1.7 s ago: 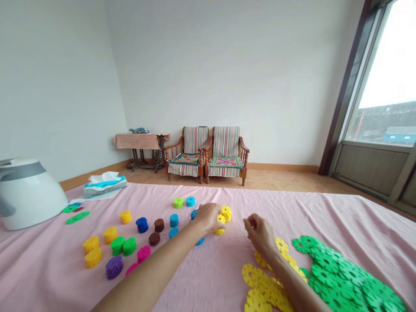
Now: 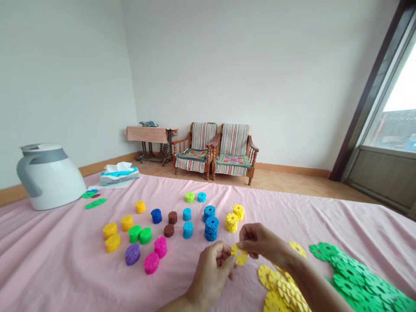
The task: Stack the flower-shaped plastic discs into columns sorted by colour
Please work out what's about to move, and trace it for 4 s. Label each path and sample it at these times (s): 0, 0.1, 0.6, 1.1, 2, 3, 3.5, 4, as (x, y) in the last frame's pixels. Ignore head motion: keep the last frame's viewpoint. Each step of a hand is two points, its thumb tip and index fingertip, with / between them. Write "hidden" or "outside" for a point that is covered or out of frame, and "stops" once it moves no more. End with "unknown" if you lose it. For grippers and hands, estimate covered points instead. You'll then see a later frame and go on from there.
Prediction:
yellow flower disc: (239, 254) (236, 254) (233, 249) (233, 217) stops
yellow flower disc: (266, 276) (266, 276) (266, 276) (266, 276) (265, 274) (238, 207) stops
left hand: (238, 254)/(235, 258) (236, 248)/(231, 258) (228, 240)/(227, 252) (231, 250)/(230, 259) stops
right hand: (238, 245)/(243, 245) (236, 250)/(238, 245) (237, 256)/(231, 240) (232, 221)/(235, 214) (273, 283)/(263, 267) (241, 204)/(243, 206) (250, 208)/(252, 210) (288, 250)/(284, 243)

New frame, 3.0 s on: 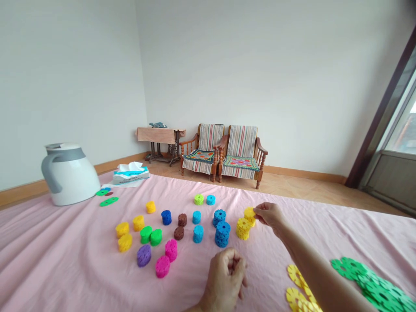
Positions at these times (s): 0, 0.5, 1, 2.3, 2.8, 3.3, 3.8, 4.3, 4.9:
yellow flower disc: hidden (297, 258) (299, 259) (250, 214) (250, 214) (250, 214) hidden hidden hidden
yellow flower disc: hidden hidden hidden hidden (317, 262) (304, 248) (250, 210) stops
pile of yellow flower discs: (301, 292) (301, 292) (301, 292) (301, 292) (301, 292) (301, 292) (301, 292) (301, 292) outside
left hand: (247, 259)/(244, 269) (246, 260)/(244, 269) (246, 258)/(245, 269) (245, 262)/(244, 271) (247, 258)/(244, 270) (247, 259)/(245, 269) (248, 259)/(245, 271) (246, 260)/(244, 270) outside
right hand: (253, 209)/(256, 211) (263, 214)/(266, 216) (306, 262)/(301, 255) (260, 211)/(262, 213) (318, 259)/(315, 253) (300, 246)/(306, 245) (254, 207)/(258, 209) (259, 210)/(262, 213) (307, 281)/(303, 255)

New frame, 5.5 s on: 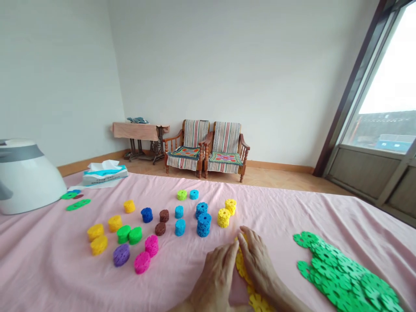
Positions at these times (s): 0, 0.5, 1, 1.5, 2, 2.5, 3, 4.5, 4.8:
pile of yellow flower discs: (250, 279) (249, 263) stops
yellow flower disc: hidden hidden hidden hidden (258, 249) (247, 222) (225, 213) (222, 213) hidden
left hand: outside/(241, 244) (234, 272)/(241, 251) (235, 274)/(241, 253) (237, 276)/(242, 258) (249, 301)/(244, 258) (249, 301)/(243, 261) (241, 277)/(242, 263) (248, 297)/(242, 266) (244, 282)/(241, 264)
right hand: (243, 237)/(240, 230) (238, 215)/(223, 203) (234, 218)/(224, 211) (238, 216)/(226, 202) (268, 265)/(252, 246) (246, 230)/(245, 221) (221, 215)/(224, 207) (229, 212)/(227, 206) (225, 213)/(225, 209)

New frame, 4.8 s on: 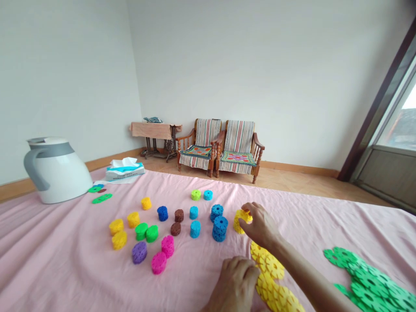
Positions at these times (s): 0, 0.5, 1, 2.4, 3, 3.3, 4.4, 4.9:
left hand: (267, 298)/(262, 277) (250, 266)/(239, 230) (253, 247)/(233, 219) (251, 251)/(236, 216) (246, 249)/(232, 215) (244, 247)/(232, 214) stops
right hand: (243, 217)/(242, 213) (262, 223)/(253, 217) (258, 230)/(247, 217) (262, 223)/(252, 211) (262, 218)/(240, 208) (256, 220)/(240, 212) (255, 218)/(241, 206) (256, 219)/(241, 205)

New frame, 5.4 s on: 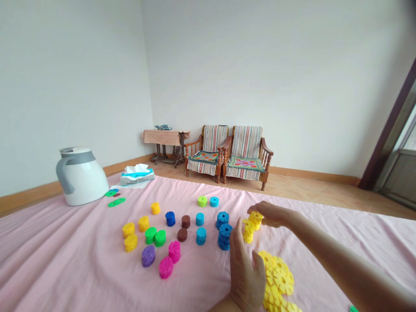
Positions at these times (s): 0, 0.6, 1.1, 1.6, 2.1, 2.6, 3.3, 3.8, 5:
yellow flower disc: hidden hidden hidden (294, 281) (251, 218) (251, 222) stops
left hand: (251, 255)/(240, 224) (254, 258)/(258, 237) (299, 300)/(289, 280) (295, 293)/(288, 281) (249, 224)/(251, 217) (249, 228)/(252, 220) (252, 235)/(245, 228) (250, 233)/(246, 229) (264, 257)/(267, 255)
right hand: (265, 221)/(249, 216) (267, 213)/(260, 202) (292, 235)/(285, 229) (290, 234)/(285, 229) (291, 234)/(284, 229) (291, 234)/(284, 229) (267, 242)/(253, 228) (266, 243)/(251, 229) (290, 231)/(282, 226)

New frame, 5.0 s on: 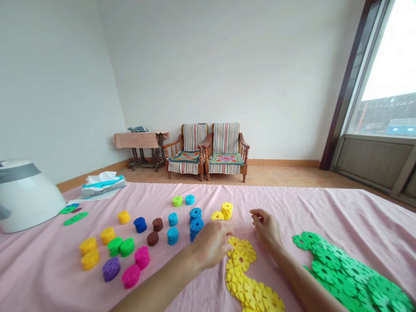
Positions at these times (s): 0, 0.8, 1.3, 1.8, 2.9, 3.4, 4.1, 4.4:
yellow flower disc: (234, 245) (228, 222) (218, 214) stops
yellow flower disc: hidden (247, 248) (247, 248) (247, 248) (247, 248) (245, 248) (224, 243) (223, 246)
left hand: (229, 244)/(232, 242) (227, 231)/(233, 218) (216, 219)/(220, 206) (234, 254)/(239, 244) (237, 276)/(233, 257) (244, 280)/(237, 255) (222, 255)/(222, 235) (223, 254)/(223, 236)
right hand: (255, 216)/(250, 213) (257, 219)/(250, 217) (257, 219)/(250, 217) (257, 220)/(250, 217) (255, 221)/(249, 220) (251, 258)/(245, 243) (232, 237)/(231, 236) (246, 243)/(243, 241)

